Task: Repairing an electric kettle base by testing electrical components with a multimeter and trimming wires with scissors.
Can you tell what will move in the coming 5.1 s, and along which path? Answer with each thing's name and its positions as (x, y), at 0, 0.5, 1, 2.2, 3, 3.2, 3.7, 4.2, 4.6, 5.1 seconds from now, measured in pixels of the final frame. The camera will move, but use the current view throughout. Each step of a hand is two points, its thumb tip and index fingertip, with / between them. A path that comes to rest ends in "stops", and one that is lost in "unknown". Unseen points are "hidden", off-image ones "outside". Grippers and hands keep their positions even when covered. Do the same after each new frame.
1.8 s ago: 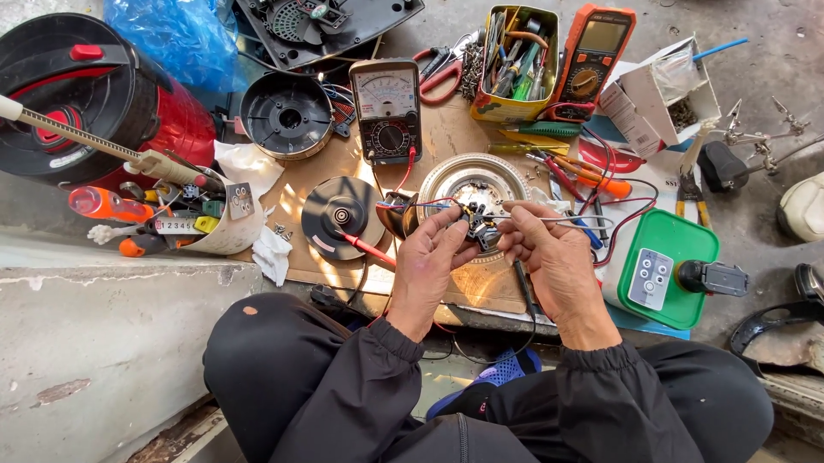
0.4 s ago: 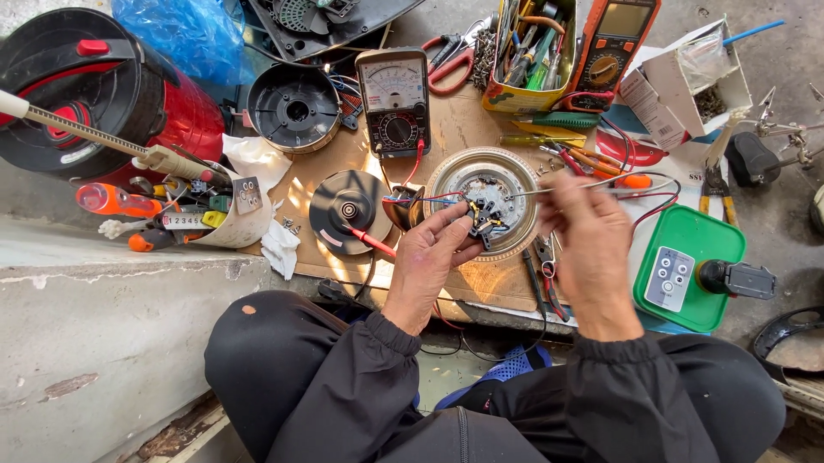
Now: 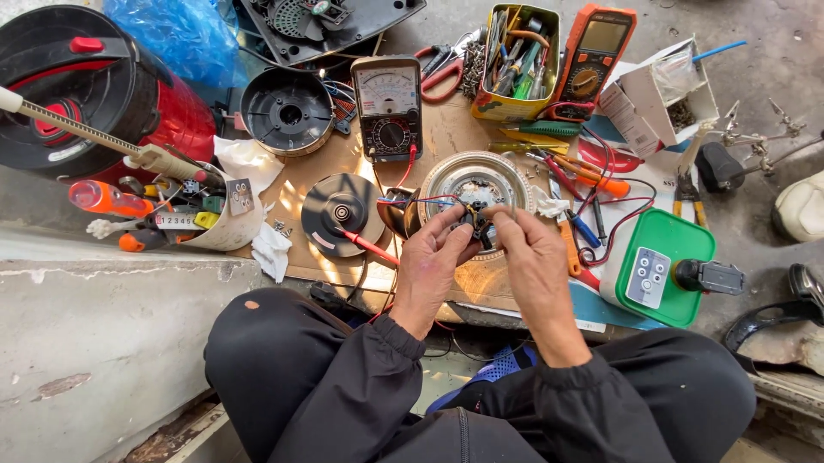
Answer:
black kettle switch assembly with wires: (478, 225) (465, 225) (461, 224) (458, 226) (473, 222) (464, 222) (463, 209) (463, 216) (467, 217) (447, 225)
metal tweezers: (519, 197) (473, 204) (469, 204) (460, 202) (541, 182) (563, 177) (533, 232) stops
left hand: (467, 229)/(461, 206) (466, 235)/(460, 209) (466, 239)/(458, 210) (464, 238)/(458, 209) (458, 231)/(460, 209) (448, 227)/(454, 205) (444, 199)/(452, 190) (450, 209)/(453, 194) (451, 214)/(455, 203) (432, 225)/(436, 212)
right hand: (501, 213)/(484, 211) (479, 227)/(478, 217) (478, 226)/(478, 218) (477, 227)/(474, 219) (501, 219)/(495, 205) (568, 208)/(549, 193) (506, 253)/(501, 242) (526, 252)/(530, 236) (622, 159)/(614, 144) (557, 144)/(562, 125)

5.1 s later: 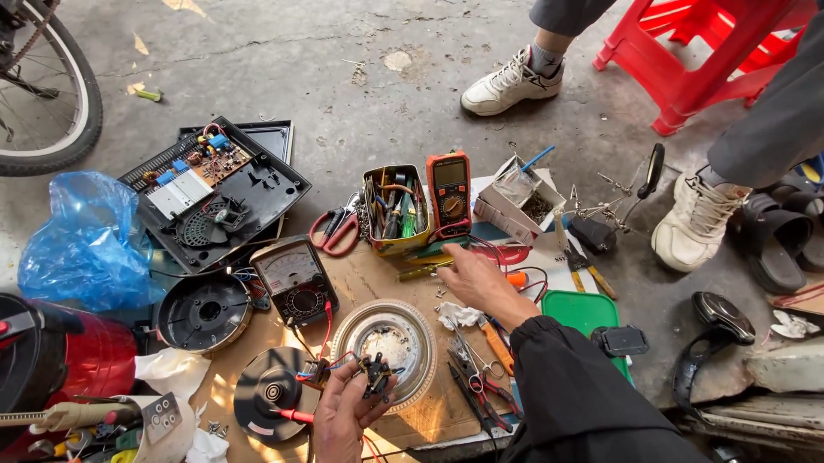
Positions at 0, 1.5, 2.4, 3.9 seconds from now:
black kettle switch assembly with wires: (375, 374) (369, 410) (365, 395) (384, 387)
left hand: (358, 381)/(362, 363) (354, 410)/(359, 390) (353, 396)/(358, 371) (363, 395)/(371, 370)
right hand: (444, 270)/(446, 249) (410, 248)/(404, 233) (506, 198)/(517, 177) (416, 224)/(422, 231)

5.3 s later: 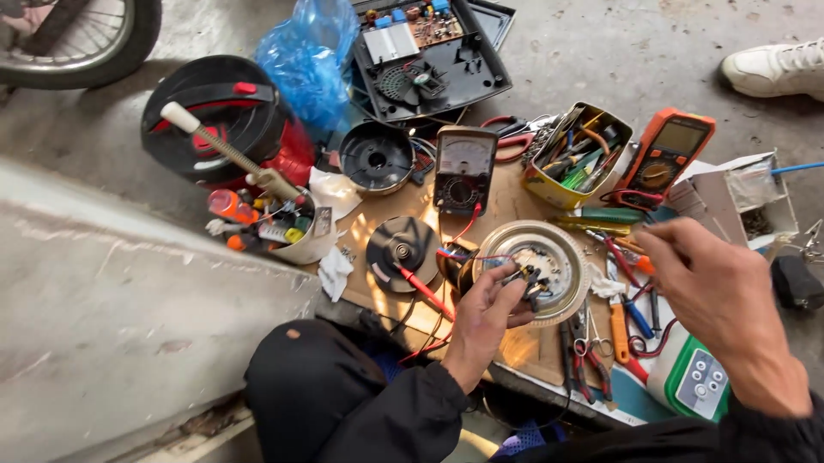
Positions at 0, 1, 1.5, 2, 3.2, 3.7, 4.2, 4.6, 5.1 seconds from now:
left hand: (519, 287)/(522, 269) (417, 288)/(418, 257) (394, 283)/(423, 322) (464, 314)/(481, 326) outside outside outside outside outside/(649, 445)

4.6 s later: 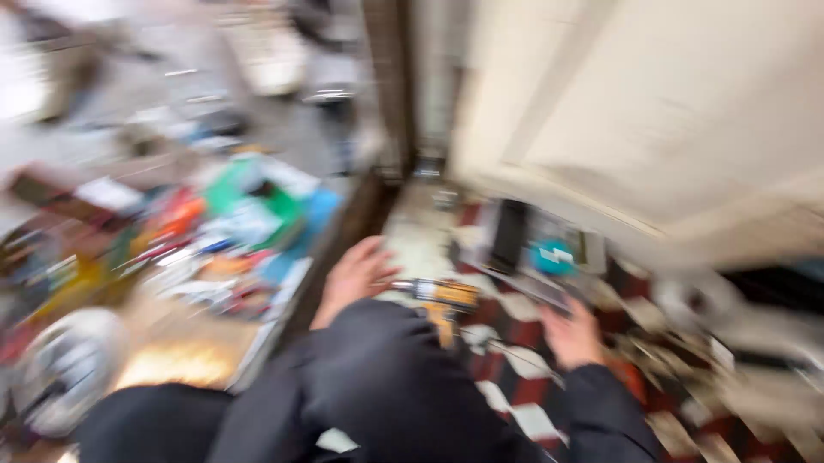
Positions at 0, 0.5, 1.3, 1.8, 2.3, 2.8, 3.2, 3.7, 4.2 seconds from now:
small grey remote control: (280, 233) (280, 233) (280, 233) (280, 233) (304, 234) (287, 278) (394, 276) (586, 270) (596, 273)
black battery pack: (287, 191) (287, 191) (287, 191) (313, 206) (318, 203) (317, 203) (290, 196) stops
left hand: (379, 260)/(377, 239) (296, 354)/(305, 332) (245, 386)/(264, 365) (286, 276)/(257, 254) (321, 260)/(282, 219) (317, 298)/(256, 260) (376, 322)/(339, 250) (325, 312)/(293, 273) (321, 310)/(288, 275)
right hand: (566, 294)/(556, 300) (579, 327)/(569, 302) (324, 248)/(318, 206) (316, 215)/(292, 199) (313, 219)/(289, 189) (293, 213)/(286, 171) (391, 279)/(399, 271) (587, 277)/(587, 274) (603, 284)/(606, 273)

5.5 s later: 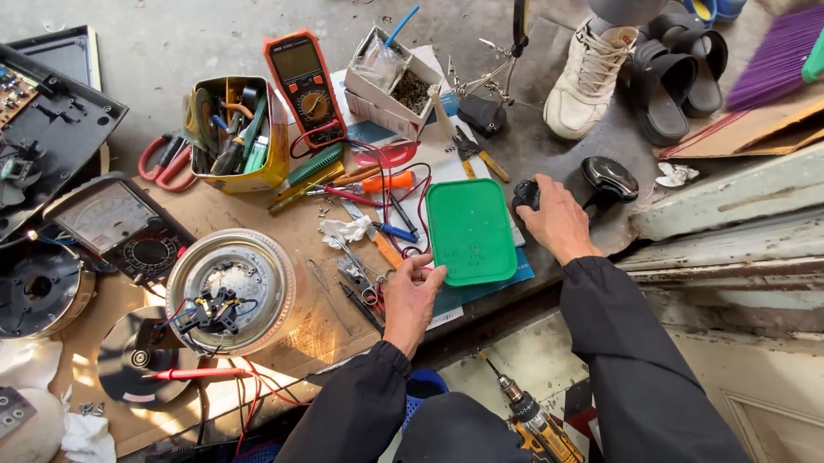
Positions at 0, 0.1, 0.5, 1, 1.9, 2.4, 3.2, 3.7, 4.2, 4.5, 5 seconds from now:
green plastic container lid: (471, 231) (471, 231) (471, 231) (477, 248) (547, 231) (563, 235) (573, 238) (569, 245) (595, 256) (561, 239) (585, 253)
small blue-grey electronic module: hidden hidden hidden hidden (511, 265) (511, 265) hidden hidden (412, 258) (391, 280) hidden
left hand: (444, 270)/(432, 259) (445, 271)/(433, 264) (455, 279)/(435, 263) (444, 277)/(431, 247) (444, 259)/(439, 245) (489, 266)/(497, 252) (507, 244)/(506, 242) (482, 227)/(478, 231) (407, 243)/(424, 236) (382, 259)/(411, 261) (481, 284)/(478, 273)
right hand: (523, 211)/(536, 182) (522, 197)/(537, 168) (472, 198)/(465, 184) (418, 213)/(430, 211) (548, 133)/(551, 175) (588, 137)/(576, 183) (603, 140)/(586, 184) (619, 131)/(612, 185) (578, 128)/(573, 182) (545, 116)/(549, 174) (576, 127)/(576, 183)

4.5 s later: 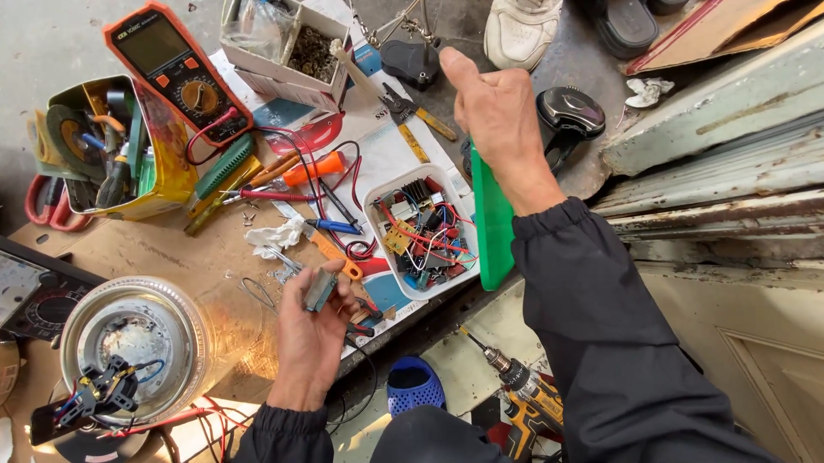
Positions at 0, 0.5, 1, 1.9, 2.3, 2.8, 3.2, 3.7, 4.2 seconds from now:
green plastic container lid: (491, 219) (520, 231) (535, 247) (442, 234) (425, 235) (409, 235) (413, 236) (413, 246) (413, 246)
left hand: (303, 270)/(340, 263) (430, 268)/(425, 256) (430, 273)/(426, 257) (387, 271)/(395, 254) (367, 263)/(368, 260) (380, 250)/(363, 223) (380, 250)/(366, 227) (383, 249)/(369, 230) (385, 254)/(373, 228)
right hand: (450, 58)/(470, 133) (490, 66)/(503, 139) (518, 80)/(527, 155) (355, 122)/(392, 174) (337, 152)/(361, 161) (448, 201)/(452, 192) (453, 206)/(455, 199) (320, 115)/(340, 47) (354, 174)/(362, 125)

